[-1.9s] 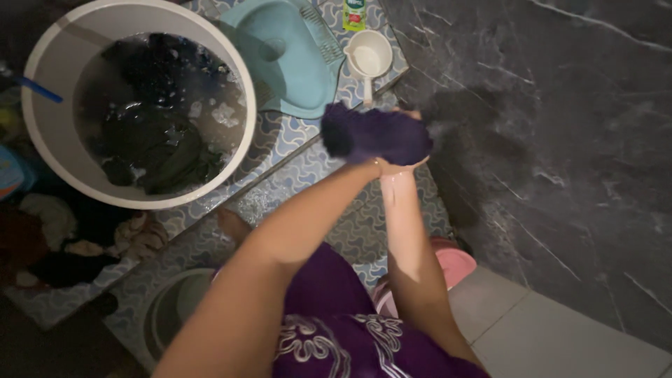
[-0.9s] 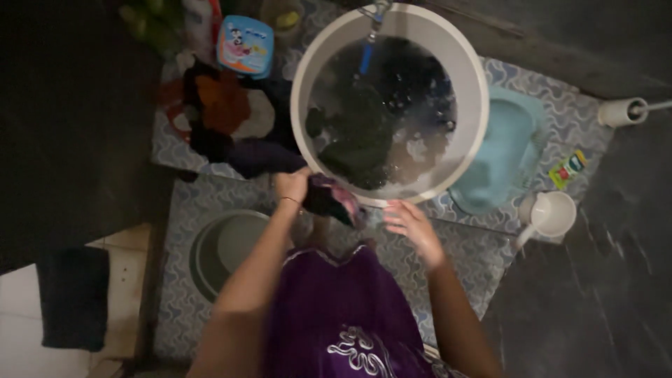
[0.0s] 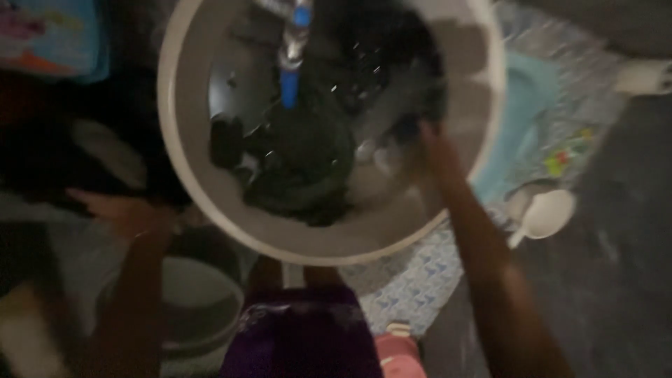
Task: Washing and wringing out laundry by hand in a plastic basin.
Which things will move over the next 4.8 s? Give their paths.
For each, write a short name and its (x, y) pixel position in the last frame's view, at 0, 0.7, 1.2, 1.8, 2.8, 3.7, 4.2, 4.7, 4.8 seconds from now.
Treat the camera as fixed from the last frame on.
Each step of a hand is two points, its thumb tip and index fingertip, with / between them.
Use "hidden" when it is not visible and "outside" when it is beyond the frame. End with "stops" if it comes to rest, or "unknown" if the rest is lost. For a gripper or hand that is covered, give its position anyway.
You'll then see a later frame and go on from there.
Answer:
navy floral garment: (404, 128) (363, 173) (445, 285) outside outside outside outside outside outside
left hand: (169, 183)/(85, 182) (181, 183)/(83, 176) (368, 293)/(370, 261) (477, 369)/(498, 340) outside outside outside outside outside
right hand: (408, 153)/(419, 120) (362, 222)/(366, 194) (471, 304)/(464, 287) outside outside outside outside outside outside

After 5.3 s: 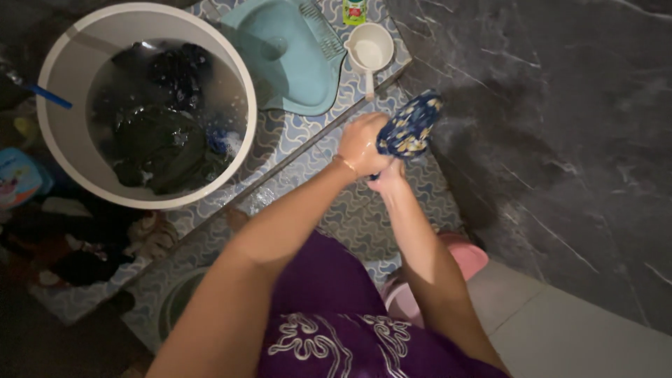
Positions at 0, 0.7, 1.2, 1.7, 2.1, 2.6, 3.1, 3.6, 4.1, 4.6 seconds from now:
navy floral garment: (404, 131) (362, 122) (222, 207) (36, 288) (61, 259) (68, 252) stops
long black garment: (178, 71) (178, 71) (178, 71) (178, 71) (156, 90) (227, 147) (175, 153) (311, 106) (335, 142) (361, 181)
left hand: (395, 147)/(388, 131) (373, 140)/(369, 132) (206, 204)/(193, 206) (89, 275)/(25, 303) (121, 243)/(71, 264) (102, 252)/(61, 254) (207, 178)/(151, 165) (314, 128)/(305, 110) (342, 117)/(367, 101) (323, 124)/(325, 102)
right hand: (393, 135)/(366, 133) (366, 131)/(363, 127) (271, 170)/(277, 176) (245, 196)/(245, 194) (224, 99)/(212, 80) (281, 160)/(284, 153) (286, 136)/(283, 132) (476, 72)/(472, 52) (426, 156)/(397, 135) (414, 173)/(373, 149)

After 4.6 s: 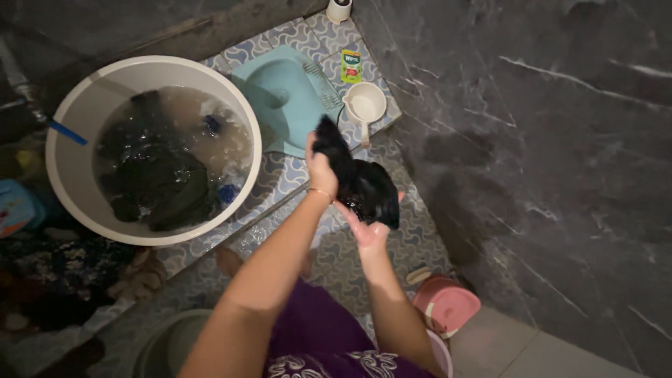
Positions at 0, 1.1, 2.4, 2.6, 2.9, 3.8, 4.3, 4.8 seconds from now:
long black garment: (359, 181) (411, 179) outside (5, 316) (24, 287) stops
small royal blue garment: (227, 193) (227, 193) (227, 193) (227, 193) (227, 193) (208, 188) (301, 172) (230, 206)
left hand: (327, 148)/(329, 132) (429, 188)/(421, 174) (54, 299)/outside (81, 277)/(38, 291) (104, 274)/(75, 272) (211, 183)/(210, 173) (349, 160)/(344, 163) (394, 175)/(390, 182)
right hand: (398, 191)/(366, 170) (416, 186)/(400, 178) (254, 215)/(256, 218) (260, 198)/(261, 200) (251, 191)/(242, 179) (265, 179)/(261, 182) (349, 157)/(321, 159) (406, 176)/(374, 173)

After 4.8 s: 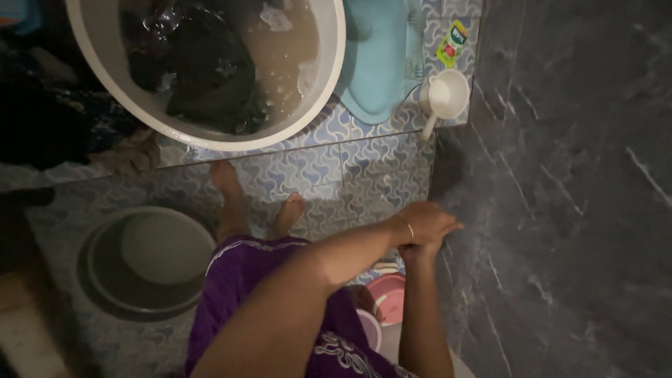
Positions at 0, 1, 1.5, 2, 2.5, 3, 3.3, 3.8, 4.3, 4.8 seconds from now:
small royal blue garment: (315, 200) (112, 193) outside (38, 136) stops
small dark navy garment: (271, 4) (271, 4) (271, 4) (258, 12) (276, 110) (349, 162) (391, 193) (405, 205) (401, 210) (279, 201)
left hand: (458, 231)/(445, 231) (135, 191)/(119, 177) (103, 171)/(84, 162) (123, 162)/(106, 151) (147, 143)/(114, 135) (330, 168)/(332, 135) (388, 189)/(402, 179) (431, 200)/(435, 198) (414, 208)/(401, 208) (286, 164)/(287, 170)
right hand: (458, 229)/(426, 207) (230, 191)/(227, 186) (285, 138)/(285, 136) (266, 41)/(268, 24) (290, 143)/(285, 139) (391, 181)/(396, 160) (421, 188)/(407, 174) (379, 209)/(380, 203) (355, 208)/(363, 192) (295, 200)/(303, 202)

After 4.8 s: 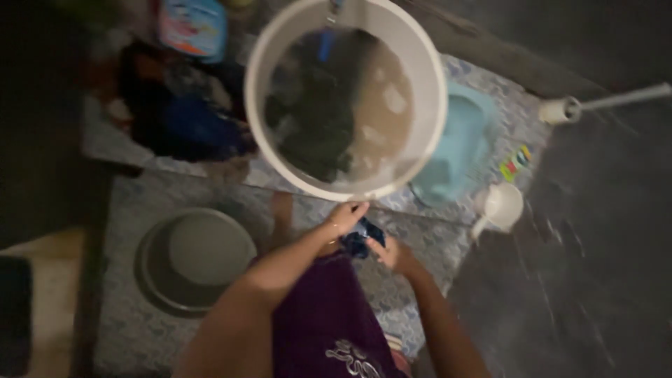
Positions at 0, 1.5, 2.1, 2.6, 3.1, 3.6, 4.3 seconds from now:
small dark navy garment: (362, 238) (159, 113) stops
white and blue garment: hidden (247, 78) (260, 117) (270, 150) (379, 188) (442, 241) (455, 259)
left hand: (371, 207)/(365, 212) (190, 144)/(157, 133) (187, 142)/(165, 127) (198, 133)/(160, 118) (359, 186)/(363, 167) (471, 224)/(468, 208) (490, 243)/(487, 241)
right hand: (368, 242)/(371, 246) (357, 176)/(355, 165) (243, 128)/(234, 114) (306, 180)/(303, 174) (418, 204)/(418, 197) (472, 242)/(445, 219) (425, 256)/(425, 253)

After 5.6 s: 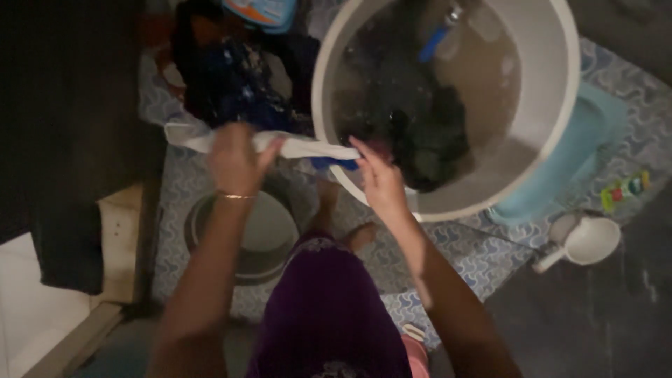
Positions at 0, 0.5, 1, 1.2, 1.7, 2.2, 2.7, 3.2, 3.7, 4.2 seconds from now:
white and blue garment: (289, 147) (229, 89) (235, 69) stops
red patterned garment: (378, 150) (378, 161) (362, 172) (380, 182) (514, 275) (546, 333) (532, 336) (519, 321) (460, 277) (284, 165)
left hand: (286, 142)/(256, 142) (248, 115)/(240, 110) (251, 133)/(229, 106) (324, 167)/(305, 130) (540, 311)/(548, 287) (563, 317)/(574, 299) (539, 342)/(532, 328) (550, 326)/(537, 321) (469, 276)/(464, 262) (232, 146)/(240, 141)
right hand: (364, 160)/(359, 141) (380, 181)/(382, 162) (372, 195)/(373, 193) (396, 210)/(399, 206) (558, 294)/(549, 268) (578, 333)/(550, 291) (563, 341)/(535, 309) (524, 319)/(509, 304) (473, 272)/(461, 266) (350, 200)/(349, 190)

